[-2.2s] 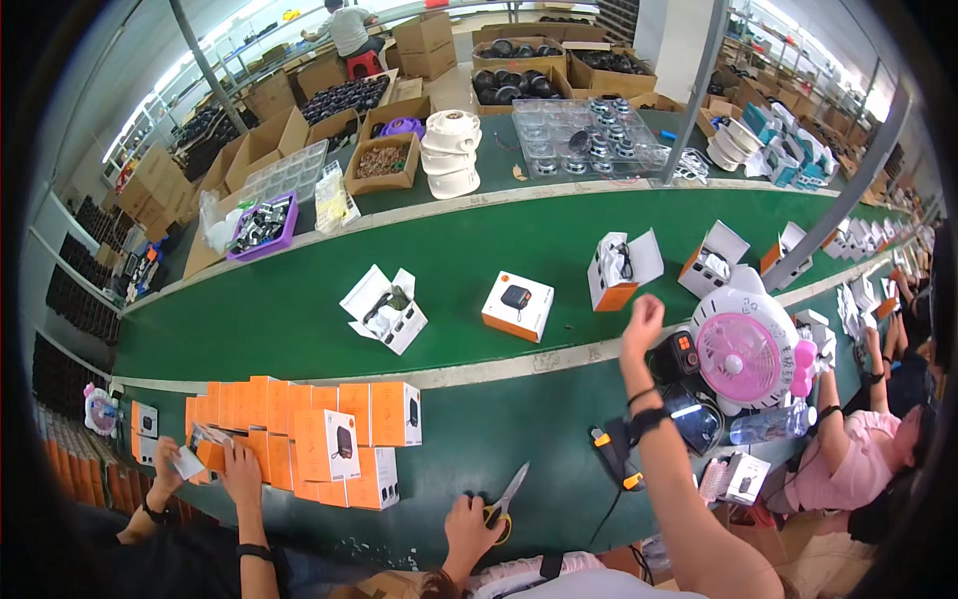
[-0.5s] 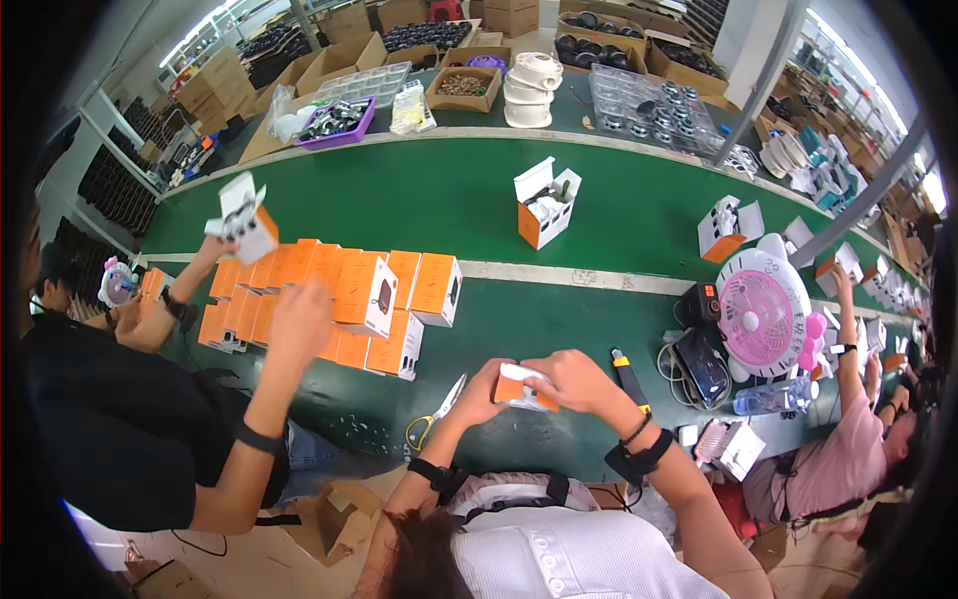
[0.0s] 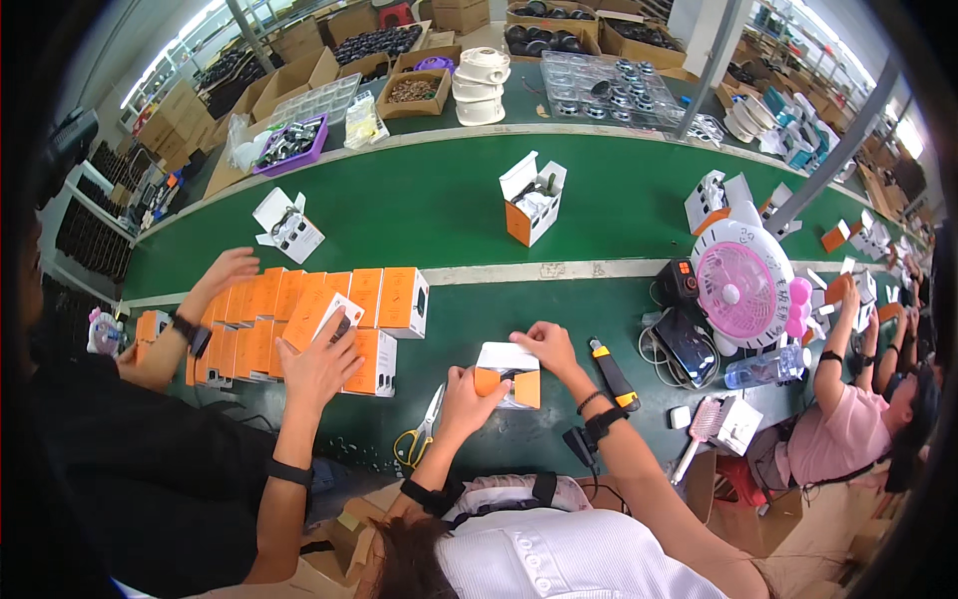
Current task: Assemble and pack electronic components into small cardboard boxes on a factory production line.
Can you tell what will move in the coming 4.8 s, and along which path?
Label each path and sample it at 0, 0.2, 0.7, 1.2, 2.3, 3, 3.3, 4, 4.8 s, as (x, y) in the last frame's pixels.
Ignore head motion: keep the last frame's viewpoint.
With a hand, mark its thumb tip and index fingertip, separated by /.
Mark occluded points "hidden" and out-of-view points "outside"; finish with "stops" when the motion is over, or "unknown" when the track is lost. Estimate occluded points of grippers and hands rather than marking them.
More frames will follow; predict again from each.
orange and white product box: (507, 377) (504, 378) (504, 379) (483, 281) (616, 156) stops
orange and white product box: (371, 362) (371, 362) (371, 362) (371, 362) (467, 339) (488, 334) (479, 332) (491, 321) (369, 215)
left hand: (506, 388)/(485, 372) (479, 384)/(474, 377) (461, 384)/(468, 391) (417, 345)/(396, 336) (457, 372)/(472, 344) (464, 357)/(472, 346) (475, 391)/(479, 349) (501, 321)/(486, 303) (400, 311)/(386, 308)
right hand: (522, 331)/(534, 341) (549, 343)/(553, 350) (551, 377)/(541, 368) (550, 294)/(535, 287) (501, 351)/(497, 336) (534, 336)/(526, 341) (525, 337)/(526, 325) (549, 355)/(555, 349) (511, 267)/(504, 253)

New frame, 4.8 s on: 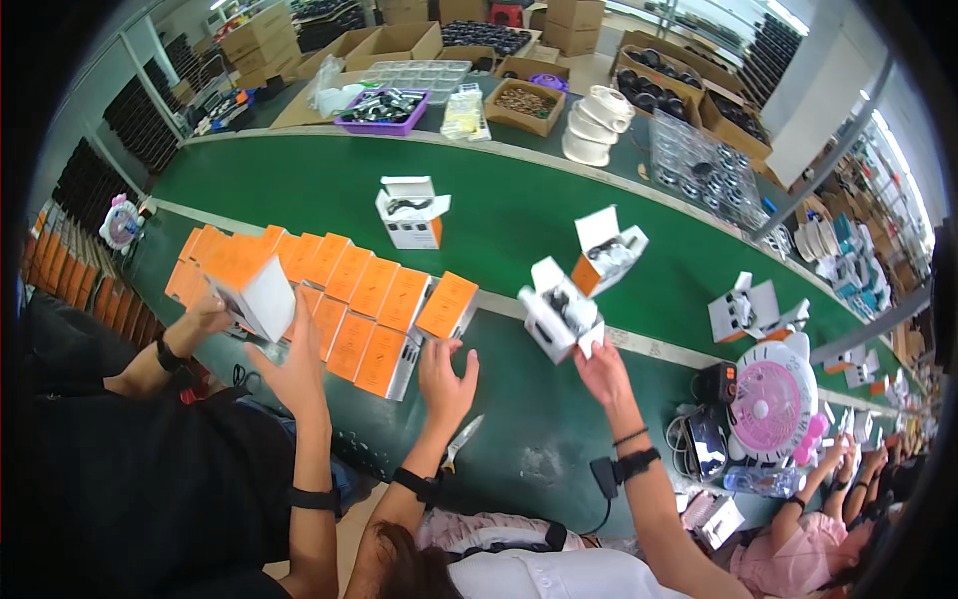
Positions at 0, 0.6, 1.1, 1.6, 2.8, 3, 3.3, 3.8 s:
orange and white product box: (561, 311) (555, 260) stops
orange and white product box: (448, 305) (470, 336) (544, 419) (498, 413) (459, 400) (466, 392) (452, 384) (343, 188)
left hand: (474, 355)/(460, 347) (482, 364)/(466, 331) (538, 421)/(554, 379) (527, 375)/(505, 373) (458, 361)/(461, 352) (457, 375)/(458, 364) (435, 386)/(435, 372) (400, 370)/(401, 363)
right hand: (594, 344)/(588, 325) (560, 338)/(573, 312) (559, 429)/(572, 397) (536, 419)/(549, 386) (540, 395)/(544, 378) (543, 397)/(547, 383) (535, 401)/(530, 405) (442, 219)/(437, 221)

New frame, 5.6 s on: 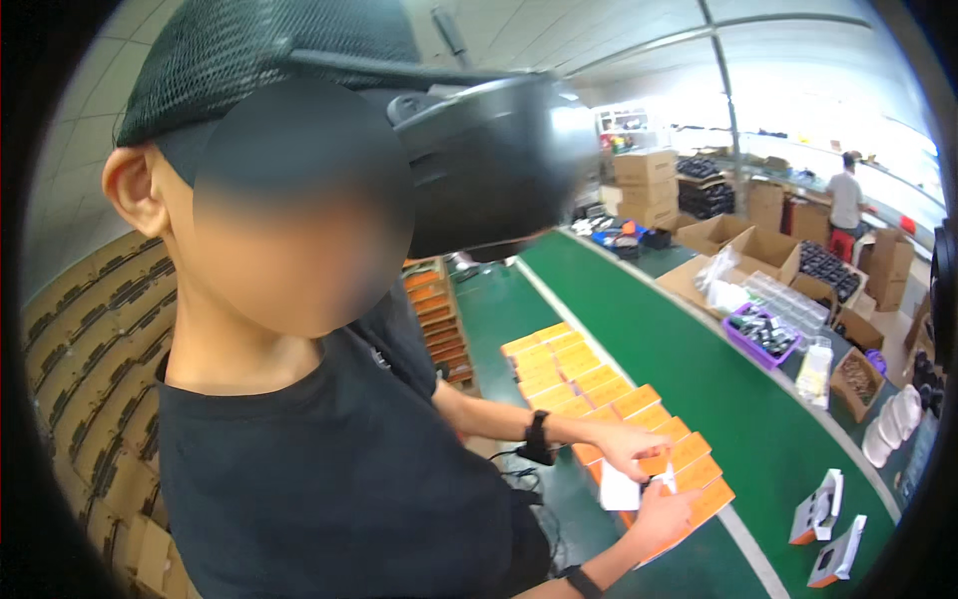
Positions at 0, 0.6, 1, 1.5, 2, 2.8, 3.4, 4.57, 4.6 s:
orange and white product box: hidden outside outside outside outside outside (750, 583) (845, 561) (845, 561)
orange and white product box: hidden hidden (695, 500) (695, 500) (695, 500) (695, 500) (695, 500) outside outside
left hand: (661, 500)/(678, 493) (647, 490)/(668, 481) outside outside outside outside (677, 538)/(674, 521) outside outside
right hand: (661, 490)/(697, 492) (661, 549)/(705, 525) outside outside outside outside outside/(760, 595) outside outside

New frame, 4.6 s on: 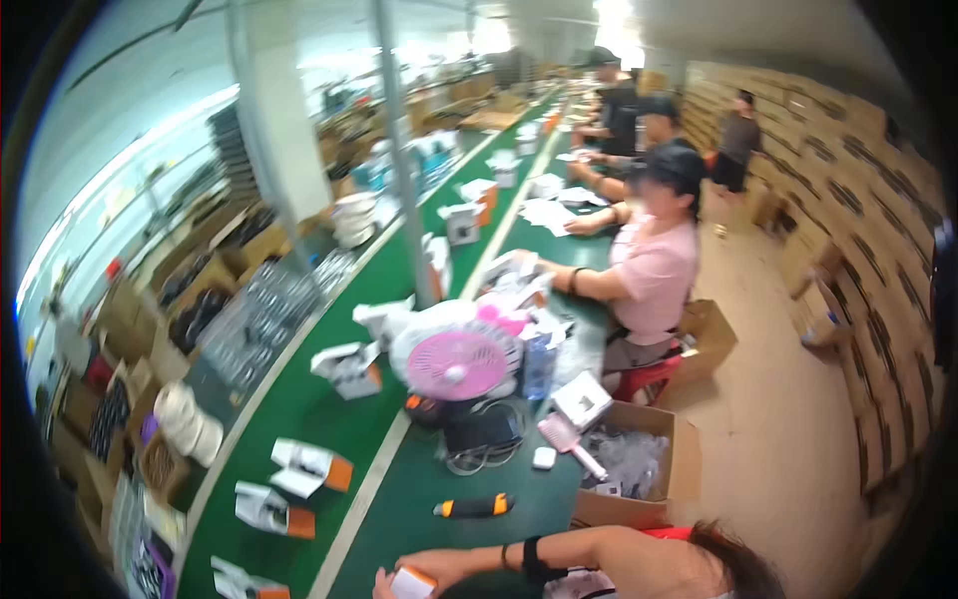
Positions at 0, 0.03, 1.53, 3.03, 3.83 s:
orange and white product box: (413, 584) (415, 579) (402, 582) (323, 563) (259, 535)
left hand: (427, 595)/(394, 574) (429, 594)/(393, 572) outside/(383, 594) outside outside
right hand: (430, 597)/(399, 570) outside/(402, 574) (414, 587)/(400, 567) (336, 565)/(328, 566) (289, 535)/(278, 521)

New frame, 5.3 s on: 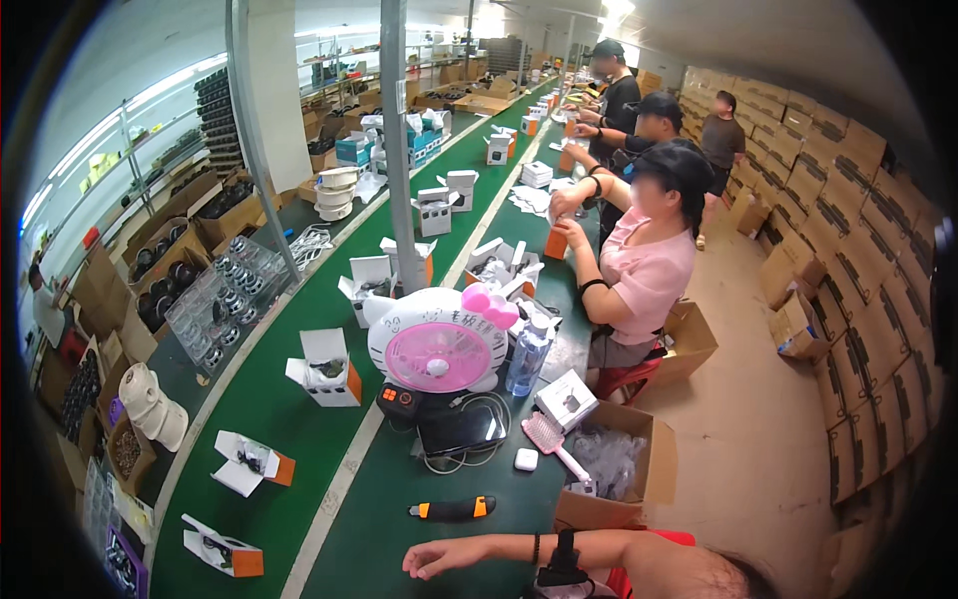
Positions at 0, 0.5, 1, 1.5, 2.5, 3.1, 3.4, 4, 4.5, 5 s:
orange and white product box: hidden (407, 592) (458, 569) (427, 574) (402, 591) outside outside outside stops
left hand: outside outside/(347, 594) outside/(388, 594) outside/(391, 589) outside/(377, 576) (415, 596)/(375, 570) (414, 595)/(374, 574) (344, 583)/(351, 582) (413, 589)/(375, 597) (387, 598)/(399, 592)
right hand: (420, 575)/(407, 574) (404, 598)/(376, 581) outside/(403, 595) (404, 560)/(389, 540) (426, 583)/(385, 573) (426, 579)/(382, 568) (424, 580)/(378, 567) (406, 582)/(382, 557) (416, 543)/(414, 549) (413, 531)/(411, 538)

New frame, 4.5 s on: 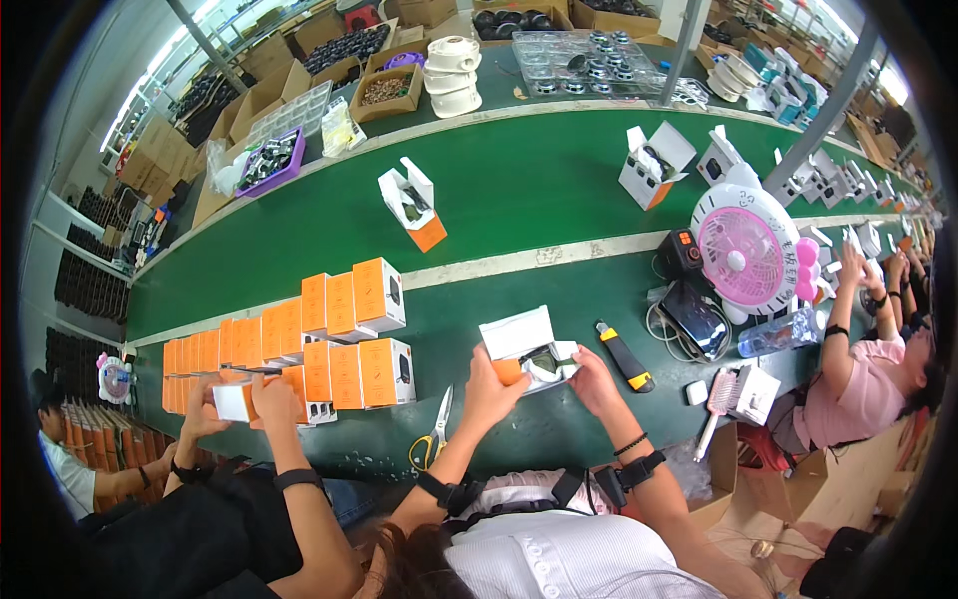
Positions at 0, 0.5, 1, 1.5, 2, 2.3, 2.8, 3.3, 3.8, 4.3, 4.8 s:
orange and white product box: (528, 355) (515, 349) (547, 176) (647, 156) stops
orange and white product box: (386, 371) (386, 371) (386, 371) (422, 362) (490, 352) (492, 353) (477, 366) (479, 365) (484, 368) (505, 300) (549, 189)
left hand: (529, 374)/(489, 348) (492, 358)/(503, 365) (416, 397)/(361, 373) (436, 395)/(396, 356) (496, 374)/(495, 320) (483, 378)/(483, 331) (492, 439)/(494, 411) (461, 362)/(439, 353) (434, 356)/(442, 343) (397, 352)/(406, 341) (375, 376)/(322, 356)
right hand: (577, 349)/(567, 351) (589, 339)/(576, 342) (579, 206)/(572, 204) (575, 325)/(572, 316) (524, 385)/(534, 332) (501, 380)/(504, 325) (511, 373)/(507, 332) (484, 362)/(507, 317) (527, 340)/(515, 343) (551, 286)/(542, 277) (574, 230)/(567, 230)

